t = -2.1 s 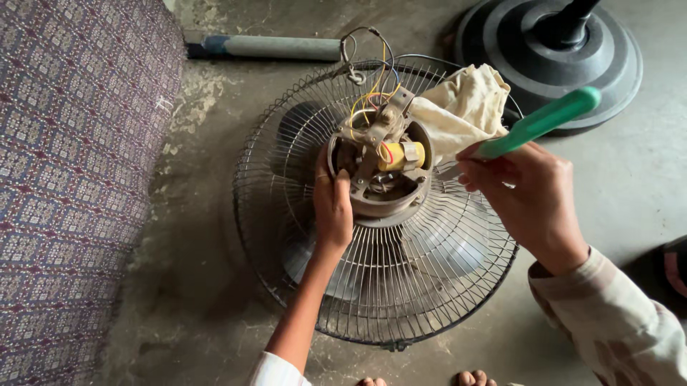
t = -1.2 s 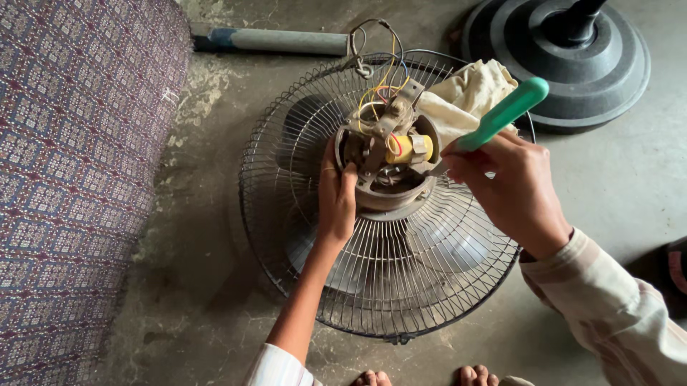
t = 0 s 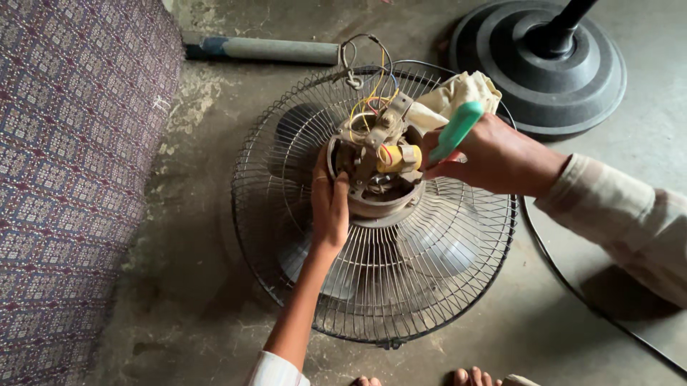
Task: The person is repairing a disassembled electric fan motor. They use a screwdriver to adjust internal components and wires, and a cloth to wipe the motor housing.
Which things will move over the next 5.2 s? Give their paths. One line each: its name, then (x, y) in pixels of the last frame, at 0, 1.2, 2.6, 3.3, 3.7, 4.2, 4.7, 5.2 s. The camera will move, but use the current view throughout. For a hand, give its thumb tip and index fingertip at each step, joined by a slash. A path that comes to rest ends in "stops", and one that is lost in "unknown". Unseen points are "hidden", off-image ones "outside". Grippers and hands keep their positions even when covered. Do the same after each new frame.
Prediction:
green-handled knife: (453, 134) (459, 198) (527, 178) (548, 191) (530, 181) (488, 68) (538, 181) (528, 180)
left hand: (341, 174)/(330, 141) (340, 172)/(333, 138) (362, 198)/(352, 176) (292, 165)/(277, 150) (294, 165)/(276, 155) (291, 225)/(279, 228) (288, 139)/(294, 133) (300, 150)/(286, 146)
right hand: (427, 178)/(425, 163) (454, 188)/(420, 180) (477, 195)/(475, 187) (536, 199)/(514, 206) (519, 200)/(502, 201) (492, 87)/(481, 98) (521, 202)/(499, 197) (514, 201)/(509, 192)

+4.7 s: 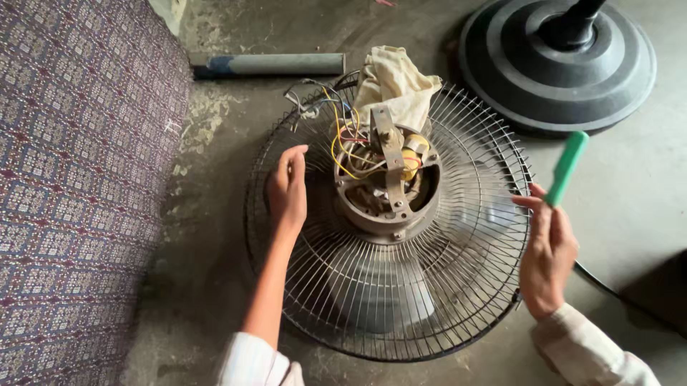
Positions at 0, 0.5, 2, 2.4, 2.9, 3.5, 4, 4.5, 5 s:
green-handled knife: (560, 182) (549, 179) (533, 162) (539, 166) (511, 138) (476, 134) (468, 133) (440, 132) (440, 135)
left hand: (297, 155)/(303, 148) (310, 166)/(295, 163) (340, 194)/(325, 166) (344, 194)/(330, 171) (344, 194)/(325, 172) (345, 197)/(325, 172) (346, 196)/(325, 173) (334, 200)/(335, 189) (338, 198)/(320, 176)
right hand: (543, 205)/(520, 200) (536, 203)/(529, 193) (490, 188)/(481, 175) (493, 188)/(484, 177) (460, 182)/(458, 169) (441, 177)/(442, 165) (436, 180)/(431, 166) (428, 186)/(421, 174) (420, 186)/(416, 182)

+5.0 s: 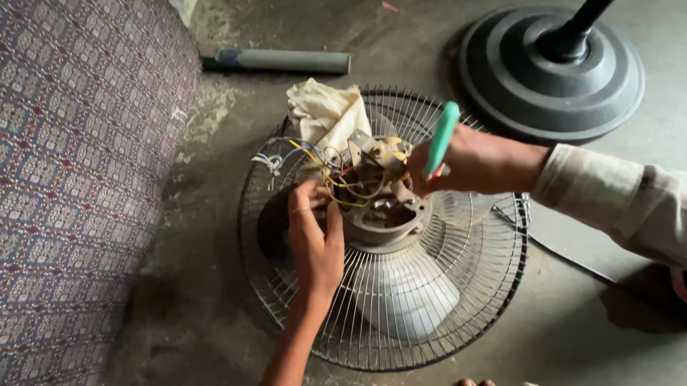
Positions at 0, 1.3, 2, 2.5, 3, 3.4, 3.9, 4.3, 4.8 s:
green-handled knife: (440, 145) (430, 149) (486, 166) (491, 158) (498, 164) (503, 182) (506, 174) (505, 176) (493, 154)
left hand: (335, 201)/(319, 178) (470, 152)/(454, 141) (344, 199)/(354, 193) (410, 213)/(412, 201) (421, 208)/(418, 198) (422, 208)/(421, 193) (430, 206)/(424, 194) (436, 210)/(427, 199) (427, 206)/(427, 201)
right hand: (417, 194)/(414, 190) (427, 198)/(433, 178) (428, 195)/(425, 187) (434, 200)/(427, 195) (438, 203)/(429, 198) (441, 216)/(428, 193) (456, 192)/(447, 183) (446, 202)/(441, 191) (427, 200)/(447, 221)

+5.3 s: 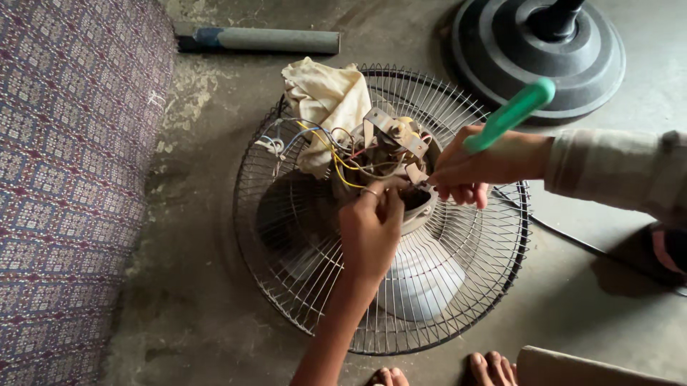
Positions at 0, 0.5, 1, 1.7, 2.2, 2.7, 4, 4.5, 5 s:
green-handled knife: (496, 129) (518, 188) (510, 212) (569, 233) (490, 244) hidden hidden (513, 196) (539, 213)
left hand: (396, 191)/(404, 184) (407, 187)/(399, 191) (408, 184)/(401, 173) (425, 219)/(414, 220) (472, 216)/(477, 228) (408, 203)/(397, 189) (405, 188)/(390, 176) (389, 183)/(389, 173) (391, 184)/(389, 171)
right hand: (470, 363)/(472, 354) (475, 372)/(476, 352) (471, 364)/(471, 349) (489, 208)/(478, 192) (465, 198)/(450, 185) (470, 175)/(465, 185) (429, 198)/(435, 168) (418, 196)/(422, 172) (426, 193)/(435, 173)

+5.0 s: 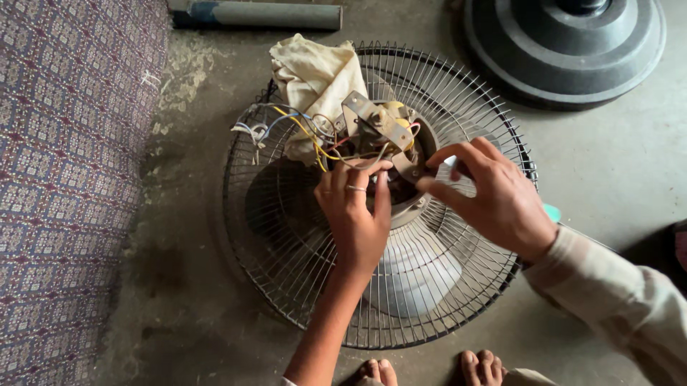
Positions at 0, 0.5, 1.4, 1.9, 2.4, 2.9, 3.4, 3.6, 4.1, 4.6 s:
green-handled knife: (545, 211) (552, 186) (511, 172) (470, 206) (432, 238) (493, 192) (487, 201) (472, 215) (473, 205) (469, 214)
left hand: (387, 177)/(385, 164) (409, 180)/(380, 160) (392, 171)/(379, 161) (380, 211)/(383, 201) (385, 233)/(383, 235) (340, 218)/(348, 212) (331, 213)/(337, 204) (332, 213)/(337, 205) (328, 211)/(334, 202) (326, 211)/(333, 202)
right hand: (424, 188)/(435, 166) (441, 192)/(448, 160) (414, 193)/(418, 170) (482, 199)/(455, 191) (440, 255)/(430, 234) (495, 213)/(491, 186) (476, 221)/(477, 199) (466, 227)/(465, 207) (473, 220)/(473, 199) (464, 232)/(463, 212)

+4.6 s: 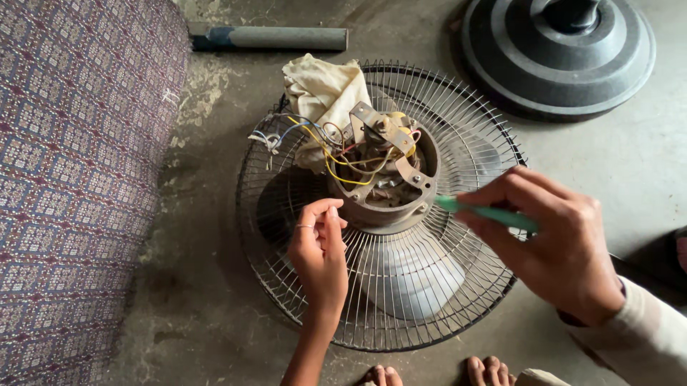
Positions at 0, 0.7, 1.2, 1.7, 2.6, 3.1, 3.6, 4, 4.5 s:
green-handled knife: (467, 208) (441, 252) (457, 228) (496, 196) (417, 231) (404, 237) (393, 244) (409, 234) (402, 244)
left hand: (333, 212)/(339, 203) (327, 212)/(329, 200) (326, 211)/(329, 200) (372, 210)/(368, 185) (347, 153)/(343, 144) stops
right hand: (463, 226)/(461, 206) (442, 264)/(441, 247) (456, 240)/(457, 225) (500, 209)/(505, 181) (418, 255)/(404, 224) (414, 260)/(393, 234) (402, 266)/(385, 243) (414, 260)/(397, 236) (417, 271)/(394, 247)

